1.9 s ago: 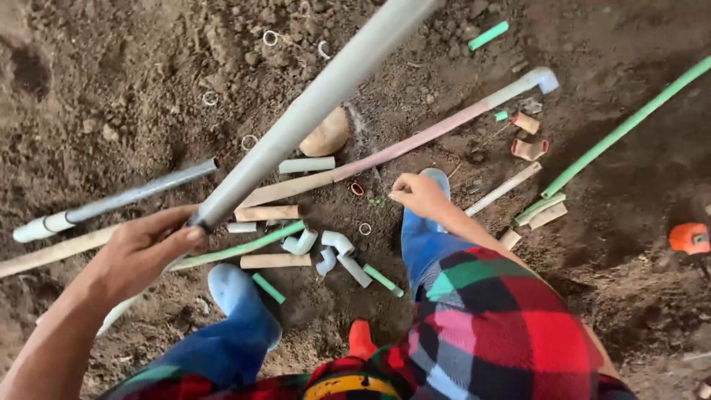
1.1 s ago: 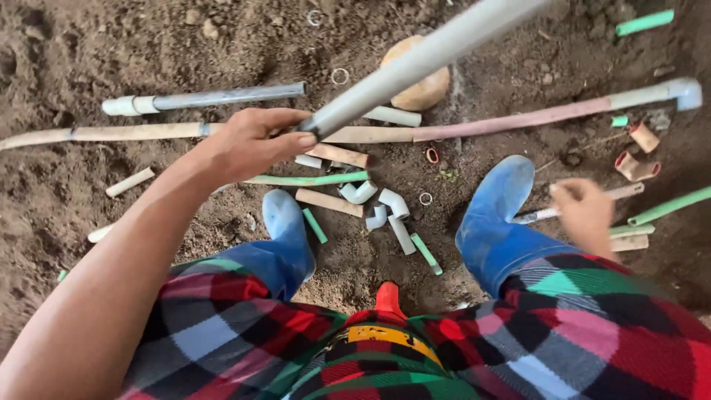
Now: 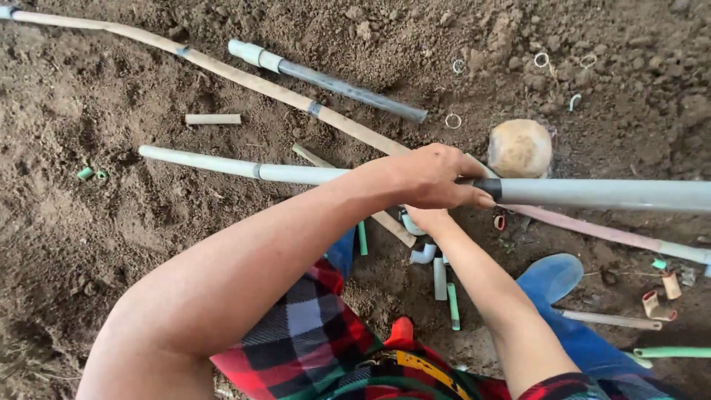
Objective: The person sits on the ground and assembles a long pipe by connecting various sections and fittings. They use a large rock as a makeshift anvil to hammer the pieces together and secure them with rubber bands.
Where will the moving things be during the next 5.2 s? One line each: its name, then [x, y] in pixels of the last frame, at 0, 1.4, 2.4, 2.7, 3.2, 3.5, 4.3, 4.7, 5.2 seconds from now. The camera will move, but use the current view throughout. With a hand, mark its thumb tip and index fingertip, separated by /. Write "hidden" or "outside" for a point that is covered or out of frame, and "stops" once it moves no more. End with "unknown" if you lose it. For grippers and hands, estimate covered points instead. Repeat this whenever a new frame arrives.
long grey PVC pipe: [507, 191] [548, 273] [535, 257] [542, 258] [542, 260] [540, 257] [545, 260] [552, 257] [562, 252]
black rubber strip: hidden outside [527, 271] [538, 279] [526, 272] [504, 259] [519, 252] [531, 256] [553, 243]
left hand: [487, 204]/[479, 192] [516, 280]/[514, 259] [505, 267]/[498, 235] [489, 281]/[474, 265] [542, 279]/[522, 250] [500, 267]/[498, 255] [511, 260]/[512, 261] [516, 273]/[515, 281] [567, 232]/[547, 248]
right hand: [421, 200]/[415, 197] outside [519, 265]/[520, 254] [531, 260]/[526, 251] [531, 259]/[527, 245] [531, 261]/[529, 241] [534, 262]/[526, 237] [540, 263]/[534, 231] [546, 260]/[541, 233]

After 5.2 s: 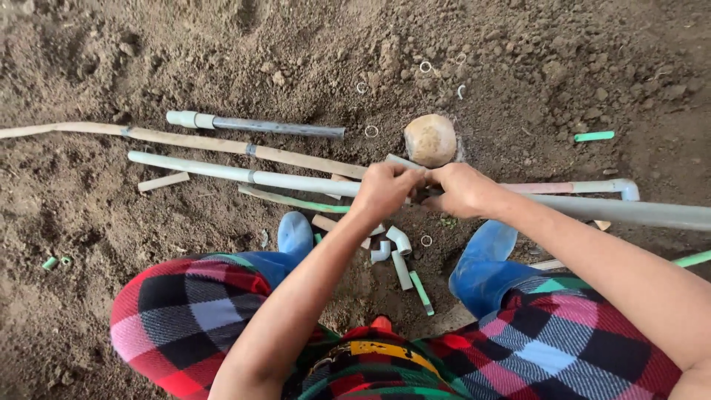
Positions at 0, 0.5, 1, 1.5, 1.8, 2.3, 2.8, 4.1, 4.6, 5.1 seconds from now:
long grey PVC pipe: [435, 197] [438, 200] [438, 204] [433, 205] [433, 206] [433, 206] [429, 210] [437, 184] [446, 166] [442, 190]
black rubber strip: [422, 190] [422, 194] [424, 203] [420, 204] [419, 205] [419, 206] [415, 209] [435, 192] [438, 167] [433, 187]
left hand: [422, 176]/[417, 195] [415, 177]/[410, 183] [400, 226]/[398, 243] [409, 231]/[401, 226] [427, 215]/[404, 205] [415, 215]/[413, 216] [411, 209]/[411, 211] [439, 170]/[428, 171] [438, 155]/[436, 161] [434, 140]/[427, 130]
right hand: [424, 206]/[419, 188] [427, 205]/[424, 190] [427, 213]/[424, 192] [426, 211]/[423, 187] [425, 213]/[421, 194] [426, 210]/[424, 197] [421, 216]/[418, 186] [468, 206]/[446, 184] [464, 180]/[452, 158] [438, 205]/[434, 182]

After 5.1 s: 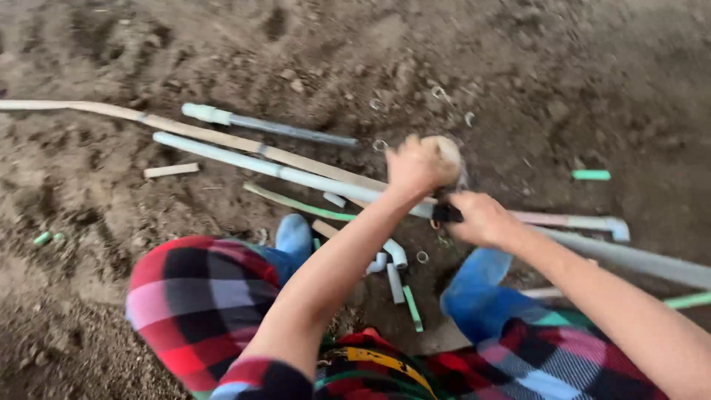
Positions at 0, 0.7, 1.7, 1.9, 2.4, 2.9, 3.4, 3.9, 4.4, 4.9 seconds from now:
long grey PVC pipe: [453, 214] [453, 224] [457, 223] [456, 223] [453, 225] [456, 230] stops
black rubber strip: [444, 211] [436, 223] [439, 226] [439, 226] [439, 228] [452, 221] [442, 221] [445, 226] stops
left hand: [451, 165]/[445, 155] [435, 237]/[429, 233] [422, 265]/[423, 264] [422, 270]/[422, 263] [426, 261]/[431, 262] [470, 204]/[468, 199] [457, 197]/[455, 195] [439, 251]/[428, 249] [442, 248]/[438, 229] [443, 252]/[443, 255]
right hand: [447, 229]/[446, 206] [450, 228]/[443, 219] [449, 230]/[443, 217] [449, 232]/[444, 216] [448, 236]/[443, 218] [450, 244]/[464, 239] [450, 232]/[450, 212] [454, 234]/[448, 217] [455, 235]/[447, 227] [456, 236]/[452, 224]

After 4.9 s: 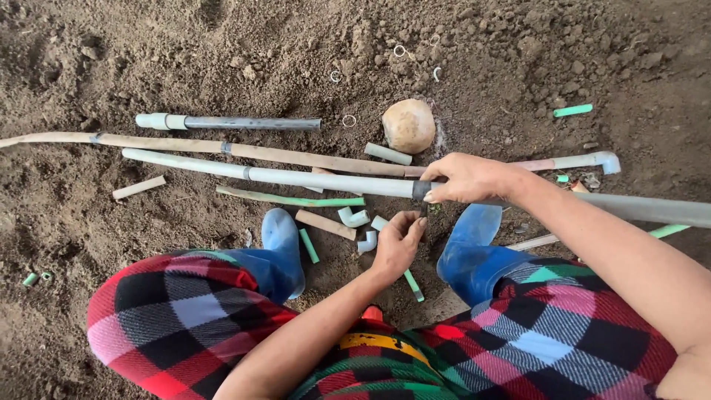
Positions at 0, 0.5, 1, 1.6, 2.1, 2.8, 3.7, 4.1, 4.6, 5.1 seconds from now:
left hand: [424, 219]/[425, 222] [422, 227]/[423, 240] [432, 189]/[424, 210] [427, 149]/[420, 159] [420, 215]/[409, 205] [424, 207]/[421, 208] [421, 209]/[425, 217] [423, 212]/[400, 187] [426, 212]/[427, 221] [417, 194]/[424, 209]
right hand: [432, 201]/[427, 189] [435, 201]/[425, 181] [434, 199]/[435, 185] [434, 198]/[434, 174] [432, 206]/[427, 187] [430, 201]/[425, 195] [436, 200]/[430, 181] [434, 208]/[431, 186] [437, 209]/[429, 189] [437, 208]/[421, 182]

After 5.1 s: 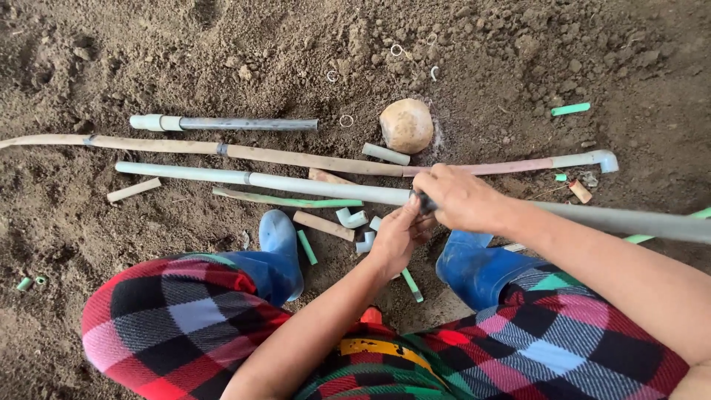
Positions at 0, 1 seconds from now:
left hand: [417, 197]/[425, 211] [434, 205]/[427, 214]
right hand: [438, 211]/[422, 184] [433, 204]/[441, 196]

